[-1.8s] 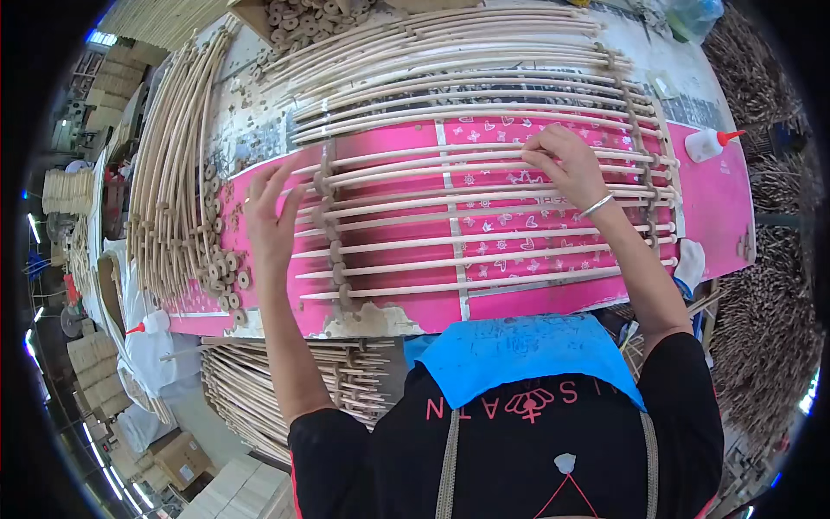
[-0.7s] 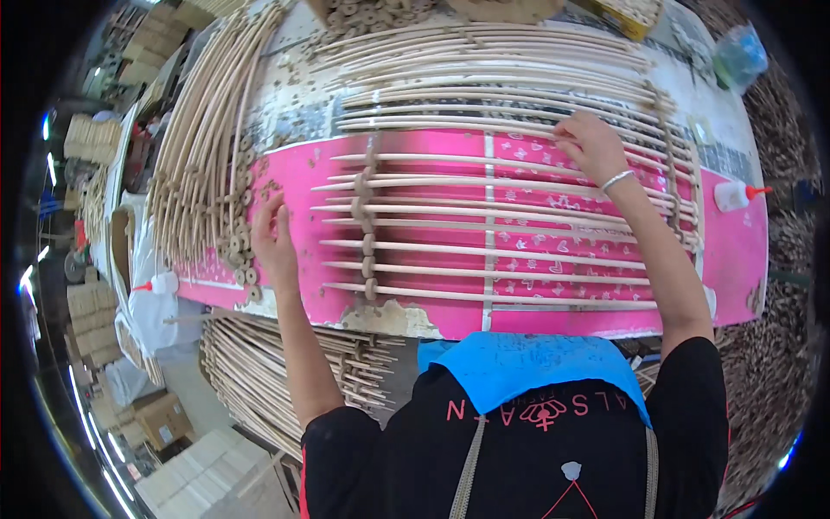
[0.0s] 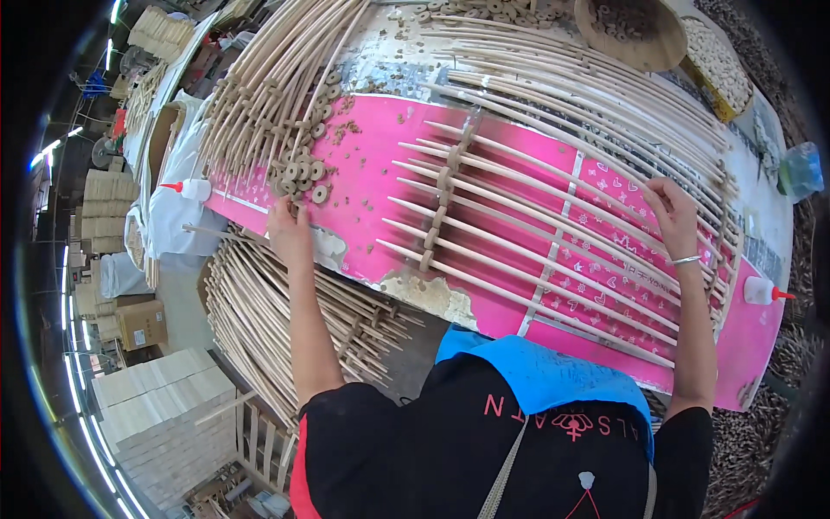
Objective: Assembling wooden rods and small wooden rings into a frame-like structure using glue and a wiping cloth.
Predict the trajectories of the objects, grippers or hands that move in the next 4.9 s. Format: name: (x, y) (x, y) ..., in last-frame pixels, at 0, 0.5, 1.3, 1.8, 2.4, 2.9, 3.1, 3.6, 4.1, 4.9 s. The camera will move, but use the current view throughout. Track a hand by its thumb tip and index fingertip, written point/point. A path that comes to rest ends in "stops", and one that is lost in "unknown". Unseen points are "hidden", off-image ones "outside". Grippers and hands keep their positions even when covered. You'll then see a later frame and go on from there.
wooden rod with ball tip: (602, 154) (585, 180) (585, 194) (599, 199) (616, 211) (616, 209) (618, 211) (618, 212) (612, 213) (609, 215)
small wooden ring: (293, 208) (305, 164) (364, 140) (421, 136) (430, 125) (434, 125) (440, 129) (438, 130) (453, 144) (446, 146)
left hand: (302, 206)/(288, 196) (309, 174)/(305, 163) (359, 139)/(349, 120) (414, 132)/(374, 98) (419, 117)/(397, 83) (424, 117)/(405, 82) (429, 119)/(411, 84) (420, 125)/(410, 93) (449, 145)/(455, 115) (438, 157)/(453, 128)
right hand: (648, 194)/(649, 190) (640, 210)/(641, 202) (641, 223)/(644, 216) (645, 227)/(649, 223) (634, 222)/(636, 220) (633, 221)/(635, 219) (633, 223)/(635, 221) (634, 226)/(636, 221) (636, 230)/(638, 225) (637, 233)/(638, 228)

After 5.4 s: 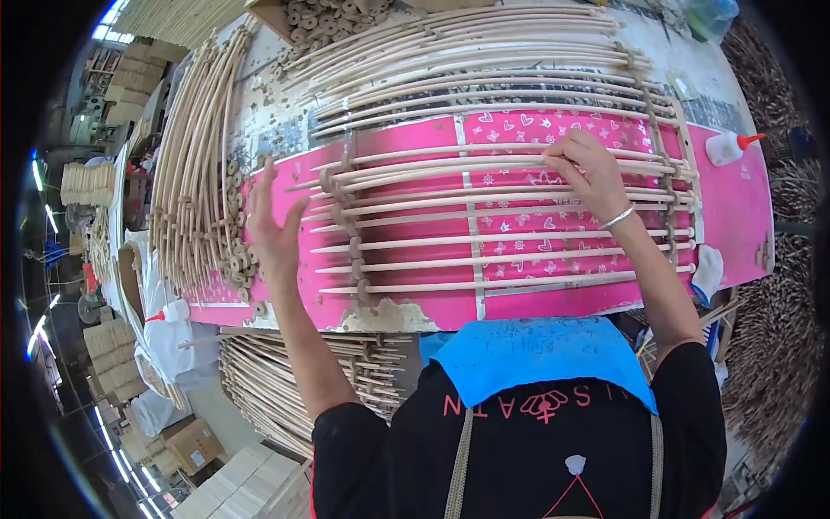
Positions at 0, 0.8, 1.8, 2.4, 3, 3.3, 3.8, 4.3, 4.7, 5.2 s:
wooden rod with ball tip: (499, 160) hidden (302, 351) (305, 349) (308, 343) (315, 340) hidden hidden hidden hidden
pair of wooden rods with rings: hidden hidden hidden hidden hidden hidden (493, 179) (508, 183) (522, 169) (537, 168)
left hand: (301, 195)/(271, 161) (305, 377)/(282, 360) (306, 349)/(301, 344) (314, 345)/(311, 342) (317, 344)/(316, 338) (319, 337)/(316, 334) (288, 335)/(287, 326) (439, 211)/(446, 188) (446, 205)/(453, 186) (442, 201)/(450, 182)
right hand: (551, 160)/(552, 155) (390, 266)/(354, 259) (455, 245)/(444, 238) (471, 237)/(463, 231) (471, 234)/(460, 227) (493, 227)/(482, 220) (561, 199)/(556, 189) (560, 211)/(556, 199) (572, 231)/(569, 219) (576, 231)/(573, 222)

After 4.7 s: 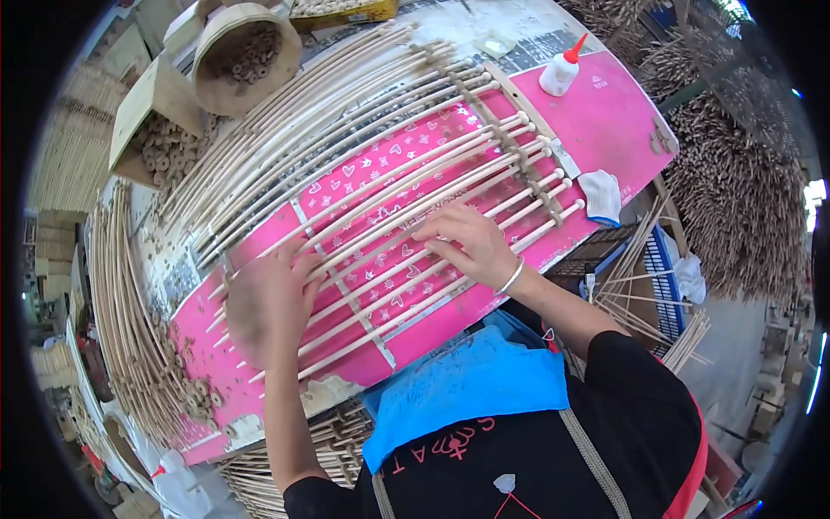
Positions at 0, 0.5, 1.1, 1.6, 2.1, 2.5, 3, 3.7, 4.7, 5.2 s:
pair of wooden rods with rings: (363, 215) (375, 207) (388, 209) (236, 381) outside (296, 502) (292, 469) hidden hidden hidden
left hand: (320, 279)/(316, 260) (313, 277)/(311, 259) (305, 300)/(299, 285) (265, 442)/(252, 441) outside (315, 492)/(317, 494) (300, 458)/(305, 460) (303, 467)/(297, 477) (370, 346)/(365, 328) (370, 336)/(366, 316)
right hand: (430, 246)/(421, 237) (434, 244)/(428, 237) (401, 187)/(393, 209) (338, 210)/(316, 219) (319, 299)/(306, 305) (341, 274)/(329, 282) (378, 247)/(365, 249) (389, 263)/(374, 264) (448, 307)/(437, 295) (452, 290)/(444, 284)

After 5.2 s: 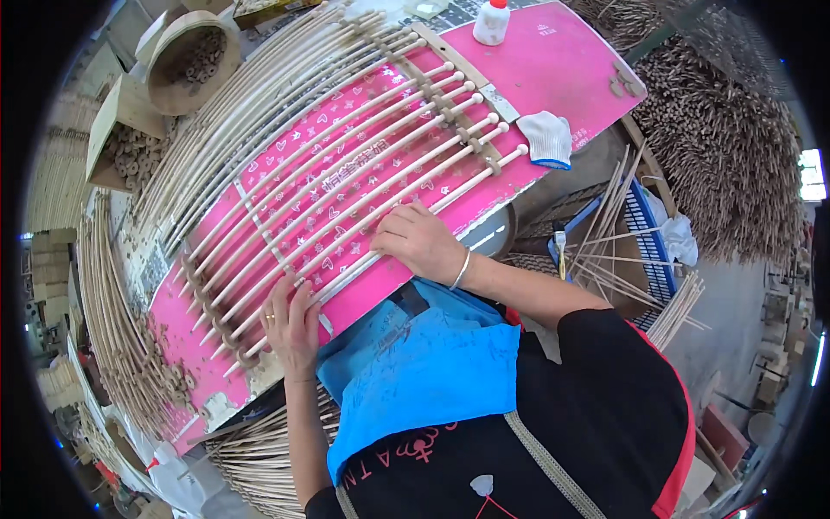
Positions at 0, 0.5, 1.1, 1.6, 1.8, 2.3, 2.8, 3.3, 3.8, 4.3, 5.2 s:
pair of wooden rods with rings: (348, 257) (350, 262) (308, 311) (218, 462) (251, 511) (285, 487) (287, 463) hidden hidden hidden hidden
left hand: (314, 305)/(305, 284) (313, 309)/(304, 293) (293, 354)/(289, 341) (275, 490)/(261, 490) (300, 509)/(287, 516) (302, 480)/(294, 487) (285, 449)/(278, 458) (288, 447)/(281, 452) (246, 437)/(239, 434) (301, 270)/(293, 252) (283, 264)/(270, 237)
right hand: (387, 251)/(378, 245) (390, 246)/(387, 238) (426, 190)/(415, 182) (286, 377)/(271, 382) (294, 357)/(284, 359) (310, 328)/(303, 330) (317, 314)/(312, 315) (320, 318)/(314, 318) (344, 275)/(335, 274) (346, 275)/(340, 272) (346, 274)/(343, 271)

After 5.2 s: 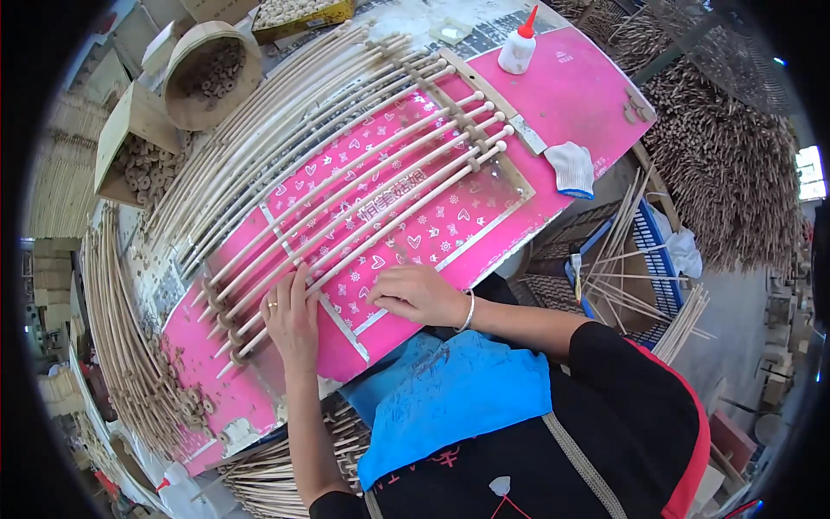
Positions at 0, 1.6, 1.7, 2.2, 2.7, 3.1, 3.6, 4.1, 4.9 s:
pair of wooden rods with rings: (350, 247) (295, 489) (295, 486) (303, 481) hidden hidden hidden hidden hidden
pair of wooden rods with rings: (324, 218) (324, 218) (324, 218) (324, 218) (324, 218) (324, 218) (325, 208) (326, 213) (334, 204)
left hand: (311, 293)/(298, 266) (295, 480)/(296, 479) (294, 476)/(295, 474) (298, 477)/(295, 474) (292, 489)/(286, 493) (281, 341)/(265, 323) (294, 265)/(295, 244) (284, 265)/(284, 247) (298, 243)/(298, 225)
right hand: (379, 304)/(376, 301) (391, 282)/(388, 283) (393, 283)/(390, 283) (392, 280)/(388, 280) (389, 293)/(385, 293) (386, 299)/(381, 296) (382, 307)/(377, 304) stops

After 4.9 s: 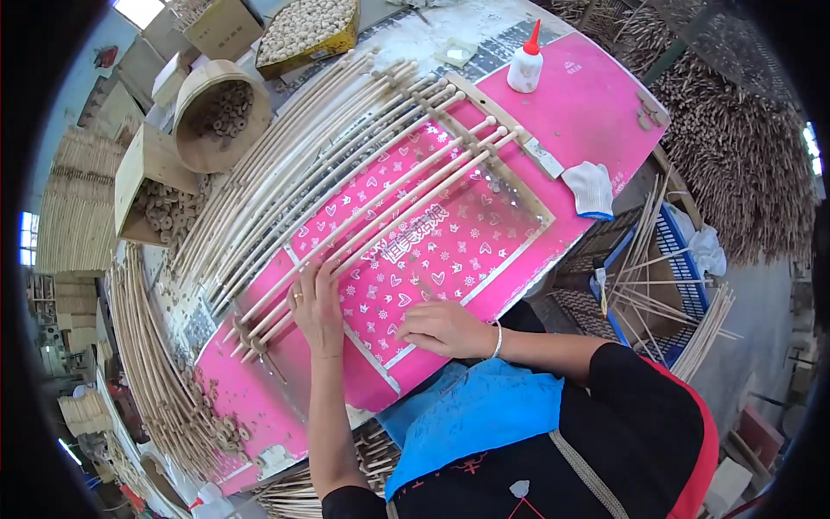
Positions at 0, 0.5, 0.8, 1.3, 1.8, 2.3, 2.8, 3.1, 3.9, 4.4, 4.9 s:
pair of wooden rods with rings: (361, 239) (353, 254) (269, 315) outside hidden hidden hidden hidden hidden hidden hidden
wooden rod with ball tip: hidden hidden hidden hidden hidden (290, 228) (309, 213) (312, 213) (304, 256) (310, 272) (319, 303)
left hand: (328, 279)/(326, 261) (326, 284)/(329, 253) (280, 398)/(259, 377) outside (334, 512)/(330, 514) (334, 506)/(328, 512) (268, 381)/(260, 370) (231, 361)/(224, 356) (242, 432)/(224, 438) (243, 411)/(227, 409) (238, 412)/(227, 407)
right hand: (407, 340)/(403, 337) (408, 339)/(404, 337) (414, 328)/(409, 326) (416, 314)/(412, 313) (415, 319)/(411, 317) (361, 245)/(347, 237) (343, 196)/(335, 189) (351, 192)/(345, 185) (351, 203)/(346, 200) (364, 226)/(359, 222) (369, 263)/(363, 257)

